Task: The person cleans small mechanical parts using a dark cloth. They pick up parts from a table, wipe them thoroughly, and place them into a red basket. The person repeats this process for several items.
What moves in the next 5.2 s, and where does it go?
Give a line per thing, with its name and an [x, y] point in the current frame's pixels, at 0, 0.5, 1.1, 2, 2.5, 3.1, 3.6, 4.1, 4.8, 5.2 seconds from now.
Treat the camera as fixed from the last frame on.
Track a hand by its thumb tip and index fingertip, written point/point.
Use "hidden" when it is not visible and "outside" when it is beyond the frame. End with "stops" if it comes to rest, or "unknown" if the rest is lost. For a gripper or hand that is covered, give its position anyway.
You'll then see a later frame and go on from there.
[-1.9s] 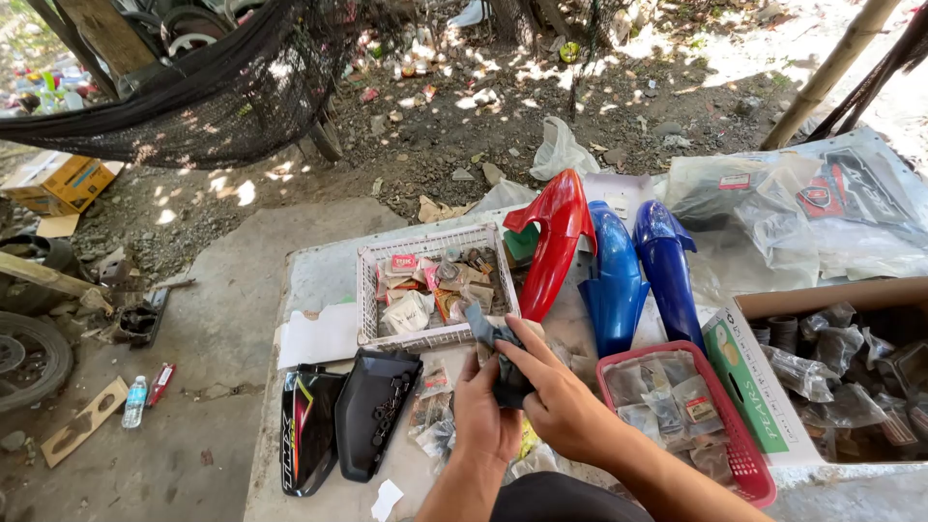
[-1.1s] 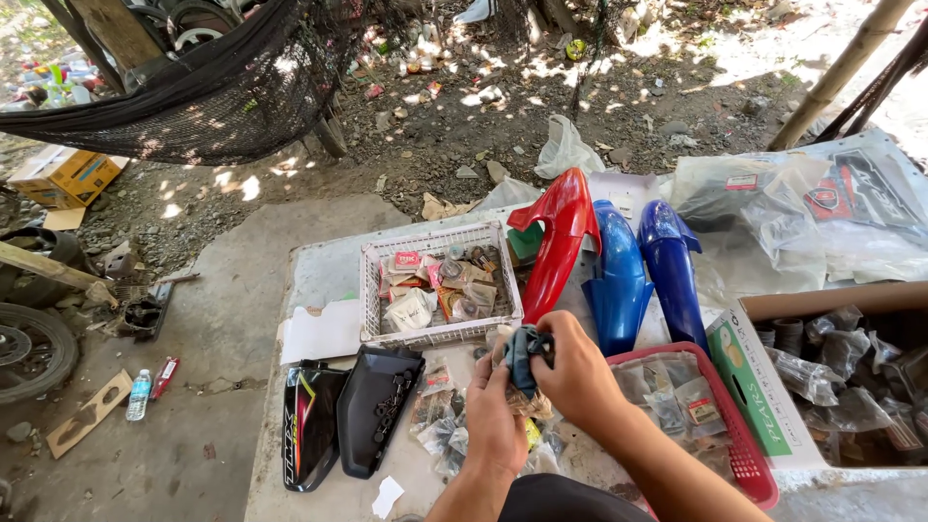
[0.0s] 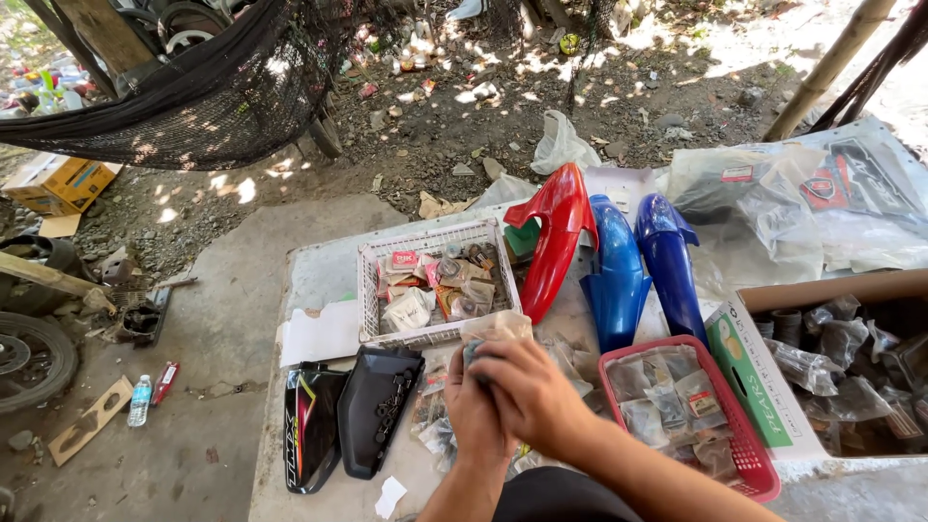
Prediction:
dark blue-grey cloth: [476, 360] [517, 354] [514, 360] [522, 333] [511, 368] [506, 354] [536, 355] [535, 359] [522, 339] [521, 336]
dusty tan plastic parts packet: [496, 334] [494, 360] [493, 353] [512, 362] [506, 334] [505, 331] [506, 371] [487, 346] [476, 338] [481, 333]
left hand: [477, 356]/[482, 343] [479, 349]/[500, 344] [484, 344]/[509, 331] [487, 340]/[519, 317] [480, 333]/[507, 347] [472, 338]/[503, 328] [470, 345]/[503, 326] [506, 350]/[520, 340] [464, 334]/[500, 313] [468, 336]/[489, 321]
right hand: [489, 383]/[472, 368] [521, 362]/[509, 350] [526, 346]/[512, 331] [526, 337]/[518, 308] [507, 376]/[499, 353] [502, 388]/[488, 365] [532, 362]/[526, 334] [524, 374]/[534, 339] [535, 353]/[516, 350] [534, 355]/[516, 351]

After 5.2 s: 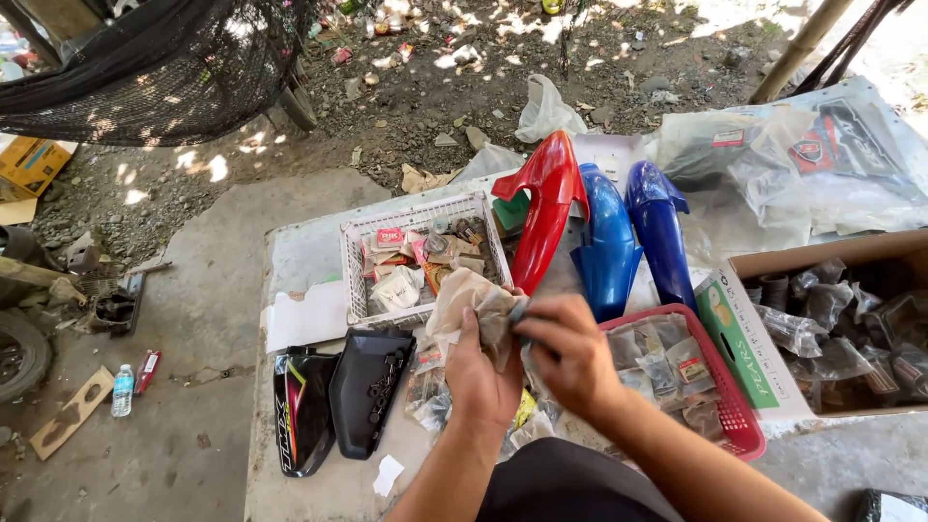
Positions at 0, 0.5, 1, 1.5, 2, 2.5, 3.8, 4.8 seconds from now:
dark blue-grey cloth: [519, 313] [521, 347] [559, 319] [564, 376] [566, 376] [617, 350] [510, 314] [581, 349]
dusty tan plastic parts packet: [476, 310] [476, 309] [486, 316] [482, 329] [507, 335] [550, 332] [503, 319] [534, 320]
left hand: [462, 314]/[483, 297] [462, 310]/[478, 291] [470, 322]/[494, 310] [514, 346]/[489, 296] [513, 345]/[512, 326] [470, 341]/[485, 331] [477, 309]/[516, 324] [487, 297]/[506, 293]
right hand: [533, 332]/[514, 329] [533, 376]/[517, 360] [515, 383]/[504, 373] [564, 328]/[544, 316] [549, 354]/[534, 343] [592, 317]/[592, 323] [521, 312]/[511, 280] [598, 329]/[573, 320]

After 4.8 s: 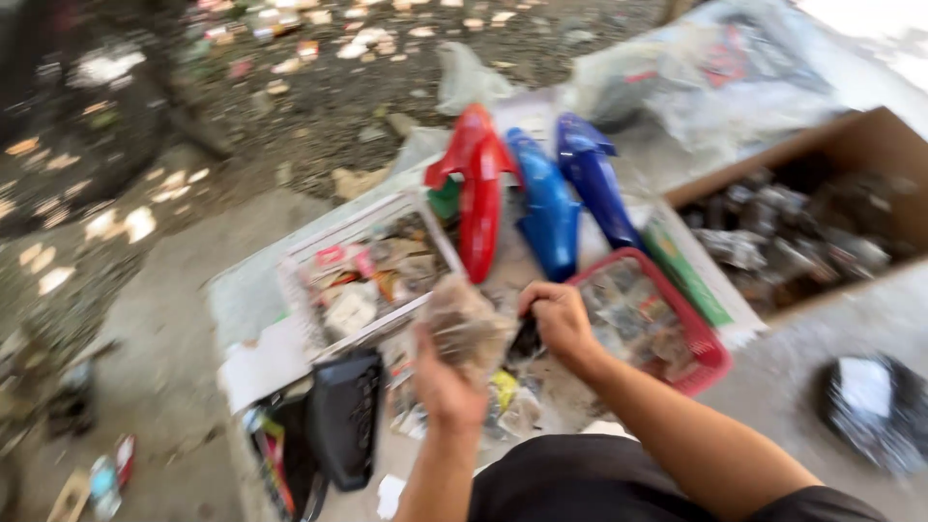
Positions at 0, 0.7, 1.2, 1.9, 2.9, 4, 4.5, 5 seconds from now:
dark blue-grey cloth: [526, 339] [657, 456] [670, 467] [679, 404] [685, 396] [535, 455] [492, 366] [405, 348]
dusty tan plastic parts packet: [467, 328] [661, 374] [539, 409] [519, 390] [519, 390] [501, 435] [439, 381] [409, 320]
left hand: [417, 315]/[439, 304] [621, 369]/[618, 361] [527, 414]/[516, 407] [551, 436]/[541, 432] [523, 444]/[515, 441] [446, 448]/[451, 446] [421, 376]/[458, 375] [397, 334]/[429, 310]
right hand: [539, 315]/[513, 312] [659, 414]/[654, 418] [672, 424]/[670, 428] [661, 377]/[659, 385] [633, 398]/[634, 405] [516, 434]/[527, 418] [467, 405]/[453, 395] [423, 391]/[393, 352]

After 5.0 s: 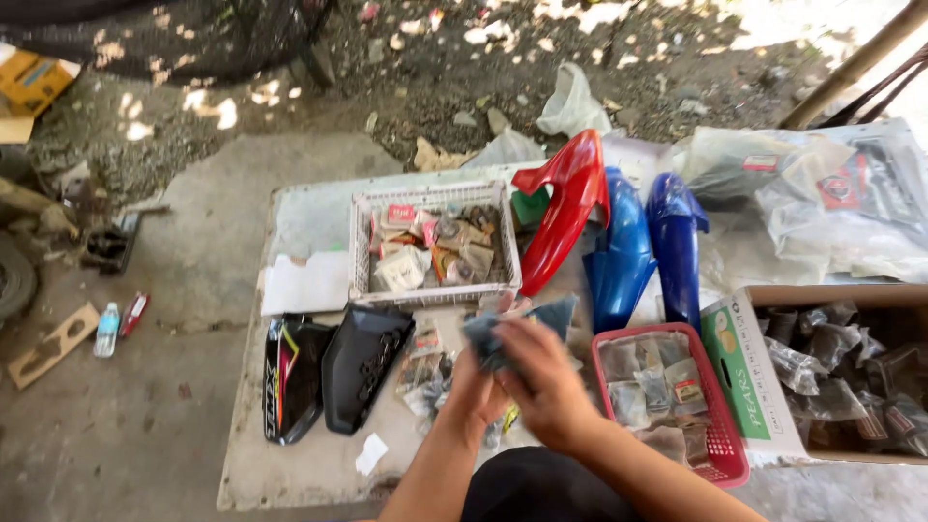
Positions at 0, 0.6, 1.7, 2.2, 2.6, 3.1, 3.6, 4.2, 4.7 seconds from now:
dark blue-grey cloth: [505, 334] [518, 296] [557, 320] [564, 346] [540, 295] [557, 284] [543, 331] [509, 308] [505, 309]
dusty tan plastic parts packet: [508, 309] hidden [510, 283] [488, 281] [491, 257] [498, 295] [540, 294] [542, 289] [527, 286]
left hand: [488, 317]/[519, 306] [487, 293]/[528, 280] [479, 290]/[495, 256] [451, 283]/[478, 245] [438, 270]/[481, 256] [440, 277]/[463, 267] [510, 292]/[540, 288] [505, 303]/[538, 293] [479, 287]/[517, 277]
right hand: [505, 378]/[494, 333] [532, 322]/[529, 283] [506, 357]/[487, 316] [513, 386]/[491, 341] [521, 349]/[496, 318] [592, 272]/[583, 241] [535, 358]/[528, 317] [509, 378]/[513, 310] [509, 349]/[495, 293]

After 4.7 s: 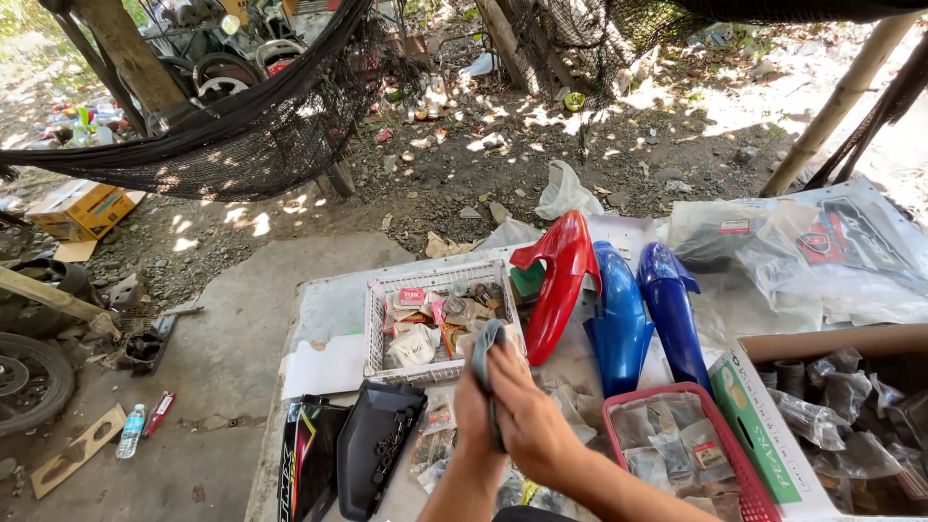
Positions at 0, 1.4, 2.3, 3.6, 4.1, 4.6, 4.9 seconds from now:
dark blue-grey cloth: [489, 362] [487, 373] [536, 372] [409, 404] [434, 356] [404, 375] [378, 385]
dusty tan plastic parts packet: [508, 341] [509, 339] [512, 370] hidden hidden [411, 412] [358, 410]
left hand: [468, 347]/[500, 336] [482, 352]/[496, 323] [508, 369]/[534, 356] [414, 392]/[431, 389] [401, 375]/[418, 347] [382, 401]/[408, 375] [343, 412]/[360, 381]
right hand: [495, 398]/[479, 349] [497, 397]/[480, 380] [539, 383]/[541, 355] [430, 410]/[414, 410] [429, 365]/[434, 339] [421, 390]/[404, 356] [397, 407]/[374, 379]

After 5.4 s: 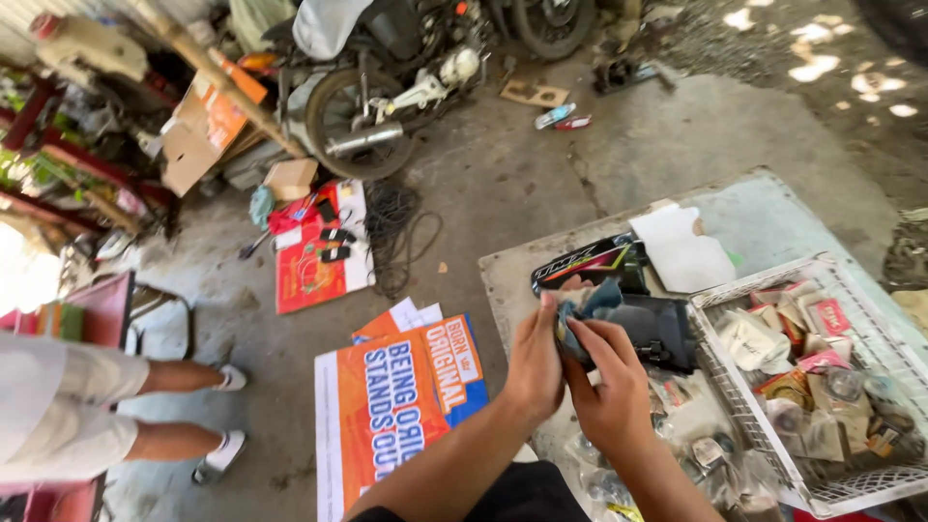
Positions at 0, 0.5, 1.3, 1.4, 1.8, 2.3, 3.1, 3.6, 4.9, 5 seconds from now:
dark blue-grey cloth: [586, 319] [590, 317] [602, 365] [583, 377] [575, 400] [642, 478] outside outside outside outside
dusty tan plastic parts packet: [563, 303] [568, 361] hidden hidden hidden hidden outside outside outside outside
left hand: [546, 297]/[581, 287] [551, 320]/[585, 313] [572, 338]/[599, 345] [559, 353]/[589, 353] [547, 397]/[580, 353] [619, 436]/[656, 407] [760, 499]/outside [778, 468]/[848, 483] [737, 511]/outside [737, 489]/outside
right hand: [568, 362]/[570, 324] [586, 341]/[574, 315] [605, 388]/[607, 352] [566, 408]/[587, 356] [568, 413]/[572, 378] [629, 511]/[635, 460] outside outside outside outside

